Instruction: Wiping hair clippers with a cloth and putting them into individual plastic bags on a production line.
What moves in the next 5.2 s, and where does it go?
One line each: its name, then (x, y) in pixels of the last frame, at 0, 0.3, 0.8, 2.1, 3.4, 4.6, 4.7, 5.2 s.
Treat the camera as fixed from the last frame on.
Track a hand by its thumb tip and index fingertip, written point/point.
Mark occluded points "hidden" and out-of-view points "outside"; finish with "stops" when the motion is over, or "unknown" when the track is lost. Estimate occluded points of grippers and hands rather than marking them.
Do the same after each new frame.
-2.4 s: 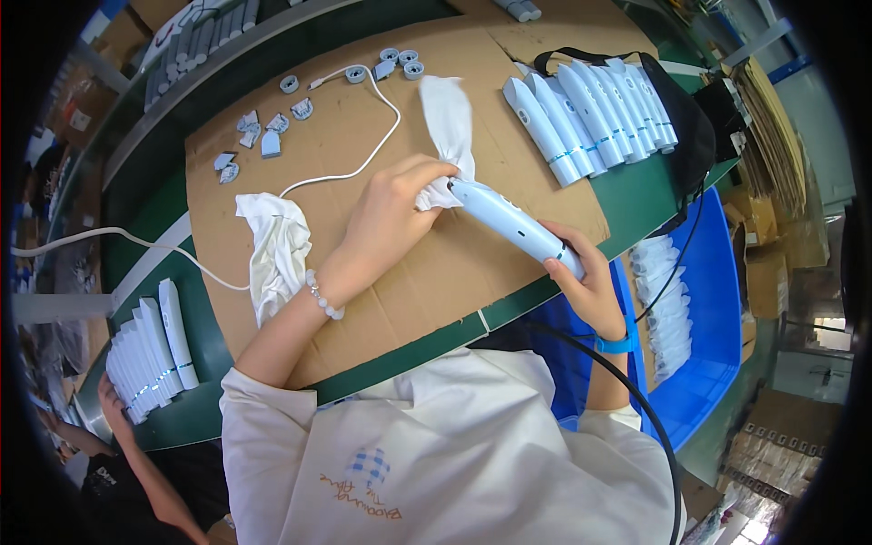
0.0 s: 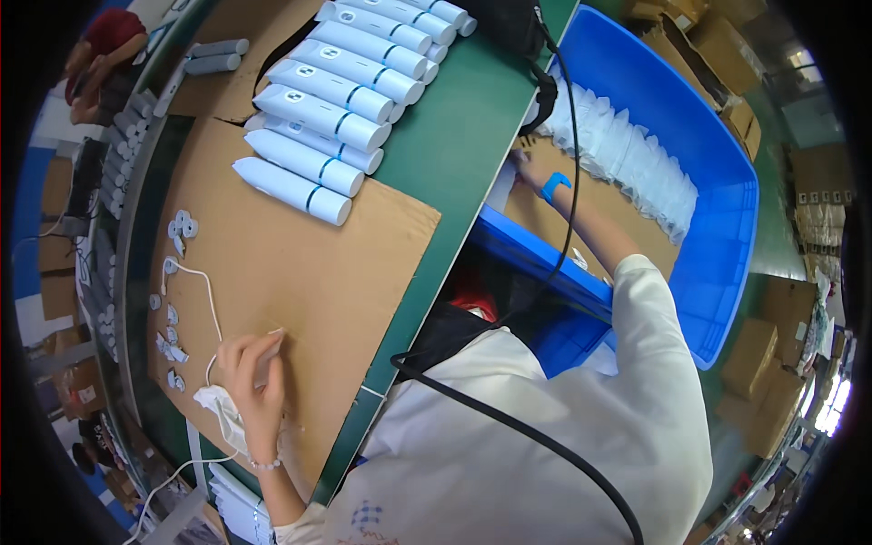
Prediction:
light blue hair clipper: (293, 191) (293, 191) (293, 191) (260, 257) (399, 356) (382, 367) (388, 374) (389, 355)
white plastic bag: hidden (239, 366) (260, 385) (259, 325) (283, 356) (269, 388) stops
left hand: (269, 362)/(269, 339) (244, 365)/(233, 360) (238, 358)/(230, 349) (205, 328)/(202, 319) (340, 389)/(309, 387) (284, 395)/(276, 394) (289, 396)/(280, 393) (309, 403)/(304, 401)
right hand: (502, 152)/(503, 161) (504, 183)/(501, 181) (608, 69)/(610, 59) (291, 285)/(267, 224) (432, 372)/(414, 330) (426, 368)/(387, 355) (428, 370)/(388, 357) (420, 359)/(393, 335)

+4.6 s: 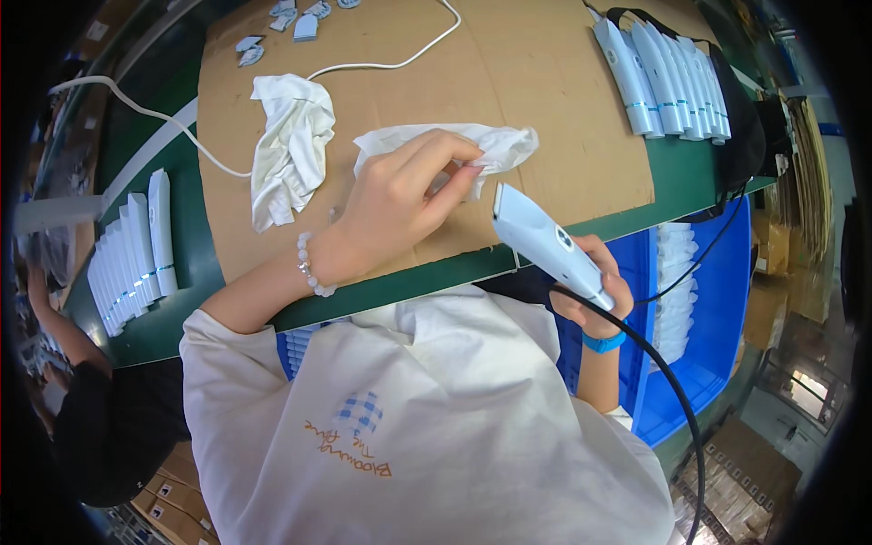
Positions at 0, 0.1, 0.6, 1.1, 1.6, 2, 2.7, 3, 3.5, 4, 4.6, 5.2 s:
light blue hair clipper: (550, 247) (555, 256) (567, 246) (566, 235) (529, 233) (543, 211) (598, 157) (682, 172) (660, 220) (642, 209) (594, 209) (595, 212)
white plastic bag: (470, 146) (475, 149) (462, 152) (464, 128) (474, 138) (486, 138) (511, 159) (690, 81) (665, 170) (673, 133) (610, 144) (606, 95)
left hand: (473, 170)/(470, 159) (483, 176)/(480, 164) (488, 203)/(480, 197) (480, 207)/(471, 198) (469, 191)/(458, 184) (471, 173)/(459, 162) (553, 47)/(549, 30) (668, 93)/(655, 75) (619, 168)/(610, 160) (585, 143)/(583, 121) (531, 143)/(521, 130) (541, 149)/(546, 142)
right hand: (612, 278)/(567, 242) (617, 281)/(571, 244) (616, 268)/(578, 235) (602, 281)/(573, 221) (547, 288)/(550, 232) (563, 270)/(557, 215) (595, 212)/(600, 162) (639, 218)/(666, 175) (619, 255)/(632, 220) (583, 251)/(622, 218) (545, 254)/(580, 215) (545, 255)/(569, 215)

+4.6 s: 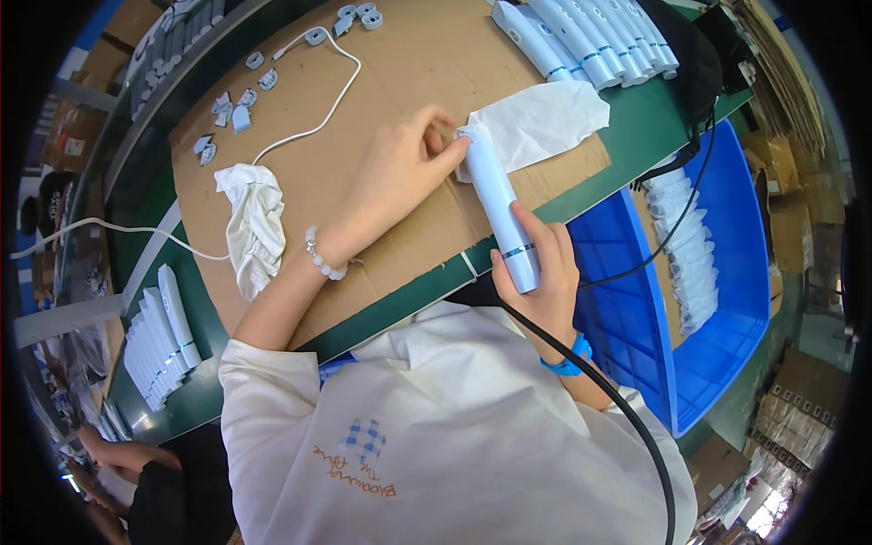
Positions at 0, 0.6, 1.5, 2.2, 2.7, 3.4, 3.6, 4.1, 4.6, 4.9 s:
light blue hair clipper: (497, 202) (500, 204) (507, 181) (721, 264) hidden hidden hidden hidden hidden hidden
white plastic bag: (538, 123) (504, 78) (490, 150) (711, 260) hidden hidden hidden hidden hidden hidden
bunch of white plastic bags: hidden hidden hidden hidden hidden hidden hidden hidden (475, 345) (483, 379)
left hand: (457, 153)/(448, 144) (460, 158)/(463, 148) (526, 242)/(540, 232) (472, 222)/(501, 216) (424, 306)/(444, 279) (396, 421)/(397, 420) (461, 416)/(463, 414) (516, 395)/(509, 401) (484, 344)/(476, 337) (488, 373)/(482, 364)
right hand: (501, 256)/(520, 207) (503, 256)/(504, 211) (485, 225)/(539, 151) (753, 262)/(741, 263) (550, 130)/(549, 124) (167, 383)/(168, 365) (172, 412)/(171, 395) unknown

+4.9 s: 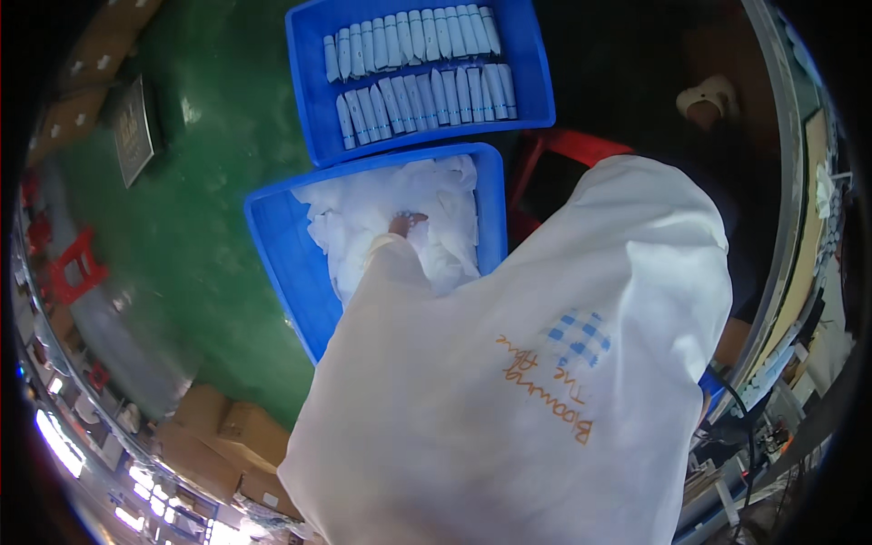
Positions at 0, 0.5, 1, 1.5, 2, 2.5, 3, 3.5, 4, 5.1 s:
bunch of white plastic bags: (406, 211) (389, 150) (733, 74) (828, 233) (819, 257) (810, 287) (815, 268) (832, 292) (823, 300) (817, 298)
light blue hair clipper: (779, 349) (779, 349) (779, 349) (779, 349) (779, 349) (779, 349) (779, 349) (779, 349) (779, 349) (801, 335)
left hand: (416, 216)/(427, 209) (366, 119)/(376, 130) (728, 19)/(728, 18) unknown
right hand: (840, 248)/(839, 238) (782, 391)/(785, 381) (711, 501)/(718, 496) (802, 313)/(799, 306) (789, 369)/(791, 356) (789, 364)/(793, 353) (794, 334)/(794, 330) (826, 305)/(828, 304) (799, 318)/(804, 319) (783, 351)/(799, 351)

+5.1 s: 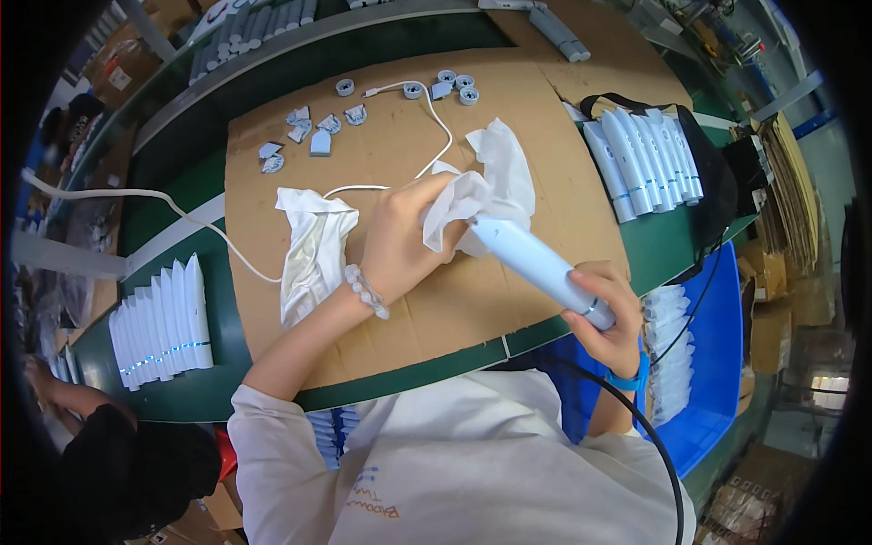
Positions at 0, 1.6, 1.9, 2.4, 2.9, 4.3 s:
bunch of white plastic bags: (484, 191) (450, 297) (487, 270) (504, 254) (557, 253) (457, 228)
light blue hair clipper: (542, 268) (515, 283) (713, 337) (625, 343) (610, 307) hidden
white plastic bag: (501, 177) (477, 254) (713, 301) (617, 343) (606, 307) hidden
left hand: (467, 219)/(466, 195) (510, 369)/(536, 349) (492, 317)/(510, 306) (499, 250)/(492, 242) (547, 247)/(564, 239) (505, 275)/(504, 238)
right hand: (561, 316)/(571, 274) (496, 275)/(469, 232) (709, 341)/(727, 294) (644, 329)/(641, 332) (618, 303)/(626, 288) (629, 178)/(643, 165)

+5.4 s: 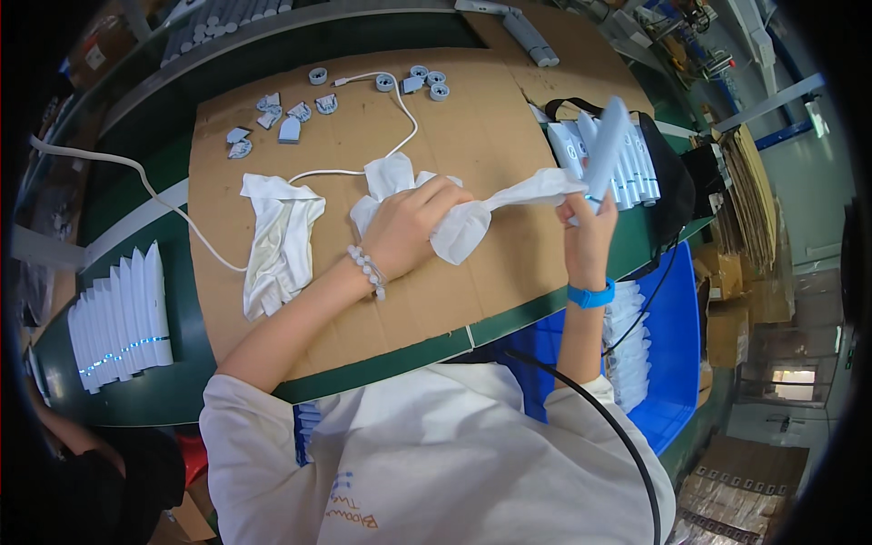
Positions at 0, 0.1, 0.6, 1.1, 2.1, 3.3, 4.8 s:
bunch of white plastic bags: (416, 207) (421, 208) (463, 229) (437, 218) (452, 209) (461, 232) (439, 236)
light blue hair clipper: (604, 157) (629, 164) (611, 162) (497, 172) (533, 256) (539, 270) (531, 240)
white plastic bag: (534, 189) (539, 187) (539, 236) (480, 239) (510, 240) (474, 204) (458, 175)
left hand: (454, 231)/(466, 203) (452, 228)/(464, 197) (482, 244)/(485, 226) (480, 204)/(475, 190) (471, 200)/(466, 194) (479, 225)/(475, 212) (489, 243)/(504, 213)
right hand: (561, 191)/(571, 165) (586, 184)/(600, 173) (568, 198)/(604, 185) (487, 217)/(518, 182) (551, 307)/(556, 259) (559, 306)/(563, 271) (549, 274)/(579, 226)

